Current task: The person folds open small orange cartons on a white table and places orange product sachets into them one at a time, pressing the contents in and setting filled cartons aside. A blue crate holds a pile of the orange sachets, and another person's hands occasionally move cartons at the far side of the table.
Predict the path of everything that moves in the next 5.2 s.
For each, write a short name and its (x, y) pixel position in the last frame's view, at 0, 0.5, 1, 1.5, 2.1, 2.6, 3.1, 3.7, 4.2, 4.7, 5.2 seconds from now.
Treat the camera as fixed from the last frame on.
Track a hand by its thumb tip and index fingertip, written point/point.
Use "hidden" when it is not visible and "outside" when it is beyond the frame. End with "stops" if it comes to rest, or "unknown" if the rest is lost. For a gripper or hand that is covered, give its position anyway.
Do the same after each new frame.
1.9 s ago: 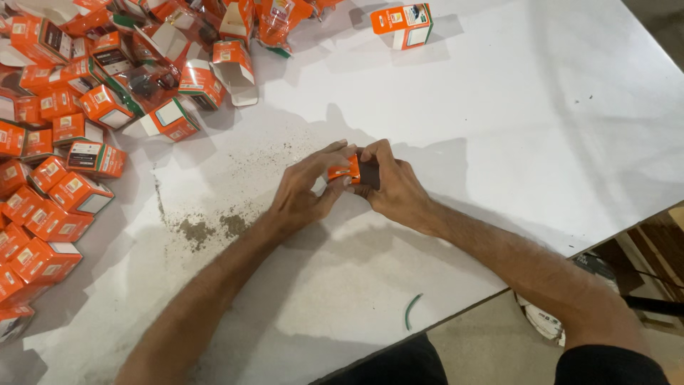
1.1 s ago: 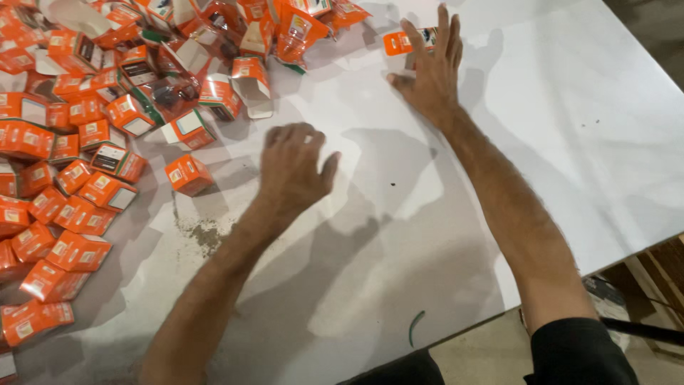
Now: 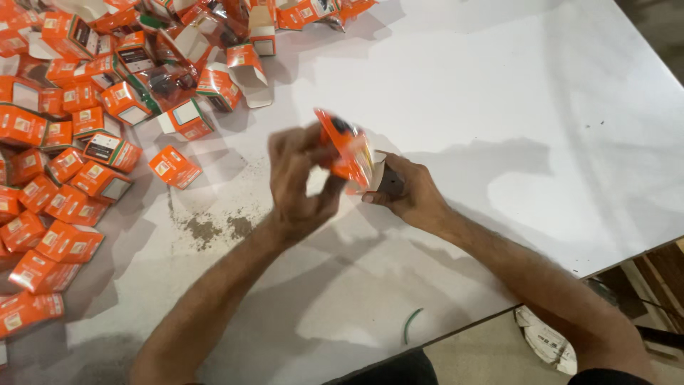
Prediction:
small orange carton: (376, 178) (384, 185) (375, 184) (376, 189) (364, 187) (366, 191) (382, 199) (291, 206) (198, 212) stops
orange sachet: (343, 144) (372, 184) (364, 180) (370, 185) hidden hidden hidden hidden hidden hidden hidden
small orange carton: (249, 75) (249, 75) (249, 75) (249, 75) (249, 75) (249, 75) (249, 75) (249, 75) (351, 136) (355, 182) (380, 194)
orange sachet: (162, 86) (162, 86) (162, 86) (162, 86) (162, 86) (162, 86) (162, 86) (162, 86) (162, 86) (194, 90) (353, 207)
left hand: (348, 166)/(334, 152) (374, 208)/(362, 173) (362, 175)/(359, 160) (360, 183)/(361, 178) (360, 185)/(354, 175) (351, 176)/(357, 155) (365, 200)/(362, 191) (290, 159)/(276, 151) (333, 137)/(350, 111) (207, 94)/(195, 74) (347, 211)/(335, 211)
right hand: (373, 195)/(372, 158) (368, 203)/(367, 161) (365, 210)/(370, 163) (368, 210)/(372, 165) (373, 206)/(367, 171) (370, 206)/(372, 183) (371, 205)/(381, 179) (359, 206)/(378, 146) (367, 190)/(394, 131) (368, 194)/(362, 154) (360, 209)/(364, 173)

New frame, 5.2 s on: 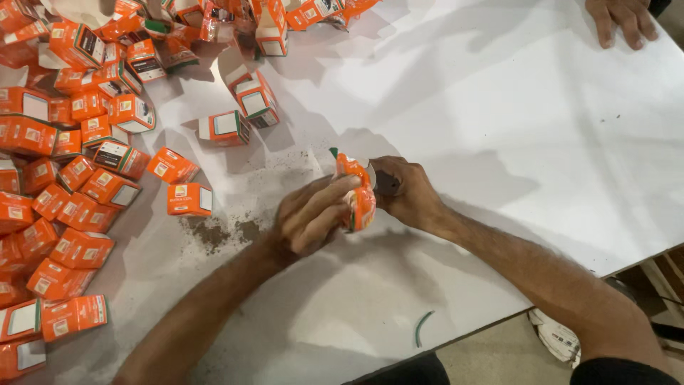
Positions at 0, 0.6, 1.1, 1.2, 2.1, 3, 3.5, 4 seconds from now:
small orange carton: (382, 183) (370, 179) (354, 178) (353, 178) (361, 180) (184, 199) stops
orange sachet: (355, 192) (358, 177) (353, 176) hidden hidden hidden hidden hidden
small orange carton: (255, 102) (255, 102) (255, 102) (255, 102) (255, 102) (308, 73) (356, 41) (422, 111)
left hand: (349, 200)/(337, 199) (349, 186)/(350, 179) (349, 172)/(342, 167) (349, 175)/(347, 167) (354, 191)/(354, 178) (307, 117)/(298, 101) (352, 70)/(347, 23) (255, 34)/outside
right hand: (362, 200)/(366, 164) (355, 206)/(358, 167) (362, 202)/(367, 159) (360, 203)/(356, 159) (361, 200)/(373, 170) (373, 179)/(377, 131) (389, 147)/(412, 99) (392, 151)/(397, 124)

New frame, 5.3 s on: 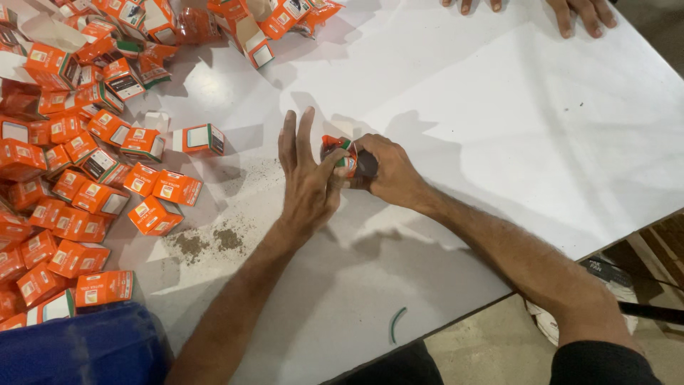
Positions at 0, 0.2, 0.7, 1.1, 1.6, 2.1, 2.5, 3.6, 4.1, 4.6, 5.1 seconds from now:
small orange carton: (359, 164) (353, 161) (344, 150) (340, 150) (343, 149) (351, 155) (350, 150) (135, 256) (135, 256) (135, 256) hidden
small orange carton: (253, 43) (253, 43) (253, 43) (253, 43) (253, 43) (253, 43) (253, 43) (294, 53) (354, 134) (338, 151) (358, 187)
orange sachet: (318, 15) (318, 15) (318, 15) (318, 15) (318, 15) (318, 15) (318, 15) (318, 15) outside (297, 100) (333, 190)
left hand: (346, 164)/(344, 153) (346, 156)/(346, 151) (350, 141)/(336, 151) (331, 138)/(335, 147) (344, 145)/(347, 123) (352, 172)/(350, 158) (352, 172)/(354, 161) (305, 59)/(291, 39) (341, 22)/outside (308, 110)/(292, 101) (327, 202)/(329, 192)
right hand: (345, 183)/(350, 154) (346, 183)/(350, 154) (348, 177)/(361, 140) (361, 168)/(348, 133) (359, 165)/(352, 140) (369, 171)/(377, 146) (370, 166)/(380, 136) (352, 162)/(363, 110) (355, 154)/(361, 111) (350, 168)/(346, 128) (356, 197)/(335, 168)

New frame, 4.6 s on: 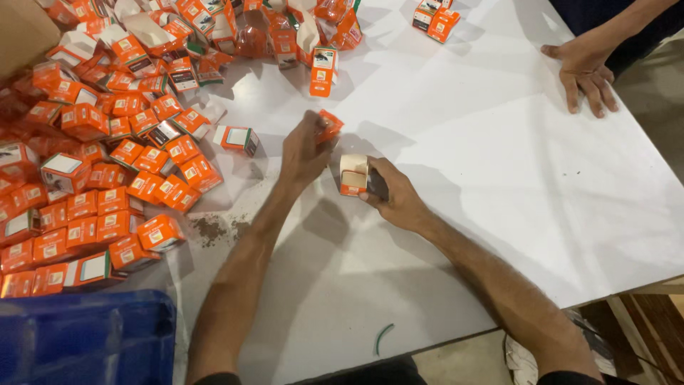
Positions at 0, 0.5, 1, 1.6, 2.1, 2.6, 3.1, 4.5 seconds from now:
small orange carton: (355, 176) (367, 211) (357, 221) (416, 233) (430, 233) (445, 252) (456, 257) hidden
orange sachet: (327, 126) (346, 209) (337, 222) (409, 239) (424, 239) (455, 276) (466, 282) hidden
bunch of orange cartons: hidden (196, 231) (196, 231) (212, 257) (261, 210) (399, 119) (435, 120) (435, 120)
left hand: (335, 136)/(323, 126) (337, 219)/(342, 210) (347, 228)/(331, 209) (421, 269)/(425, 242) (433, 284)/(438, 254) (447, 289)/(451, 260) (453, 293)/(458, 269) (434, 294)/(446, 279)
right hand: (362, 194)/(365, 158) (362, 220)/(349, 191) (355, 239)/(342, 206) (224, 336)/(191, 323) (222, 272)/(197, 252) (262, 170)/(263, 145) (24, 265)/(12, 225) (201, 262)/(175, 239)

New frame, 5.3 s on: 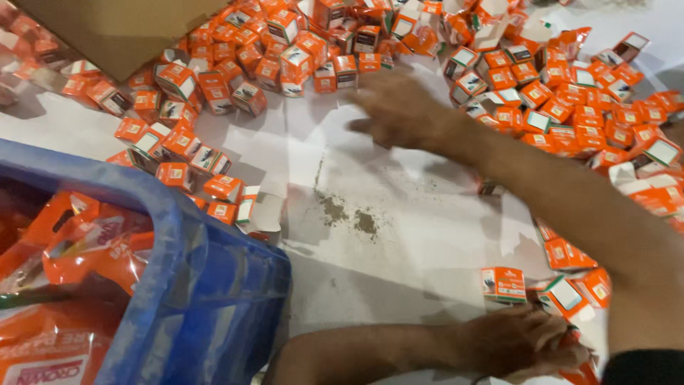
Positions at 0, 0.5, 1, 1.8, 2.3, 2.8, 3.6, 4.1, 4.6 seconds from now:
small orange carton: hidden hidden hidden (567, 342) (558, 361) (543, 340) (538, 204) hidden hidden
orange sachet: (577, 369) hidden hidden (572, 371) (561, 384) (528, 368) (547, 214) hidden hidden
bunch of orange cartons: (566, 112) (566, 112) (566, 112) (567, 133) (562, 169) (618, 211) (627, 220) (576, 128) (576, 128)
right hand: (360, 138)/(357, 106) (141, 45)/(133, 14) (261, 95)/(266, 38) (460, 128)/(444, 80) (438, 150)/(436, 135) (572, 219)/(571, 180) (596, 331)/(602, 282) (322, 88)/(314, 50) (170, 81)/(165, 47)

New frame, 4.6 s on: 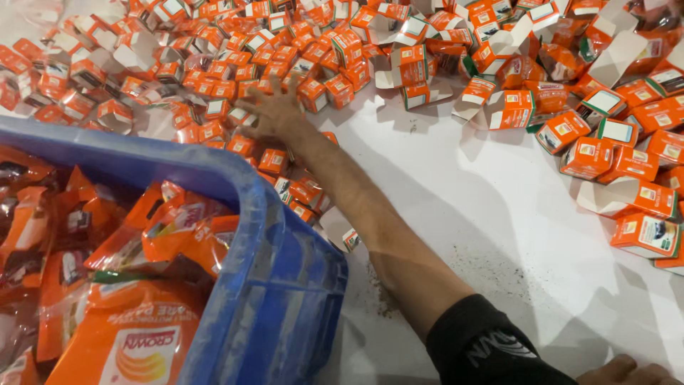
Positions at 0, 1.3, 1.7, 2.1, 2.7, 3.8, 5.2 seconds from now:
small orange carton: hidden hidden hidden outside (555, 249) outside outside
bunch of orange cartons: (631, 160) (631, 160) (631, 160) outside outside stops
left hand: outside outside outside outside (572, 260)/(542, 230) outside outside
right hand: (231, 135)/(229, 100) (351, 92)/(352, 60) (409, 171)/(407, 143) (517, 254)/(505, 219) outside outside outside

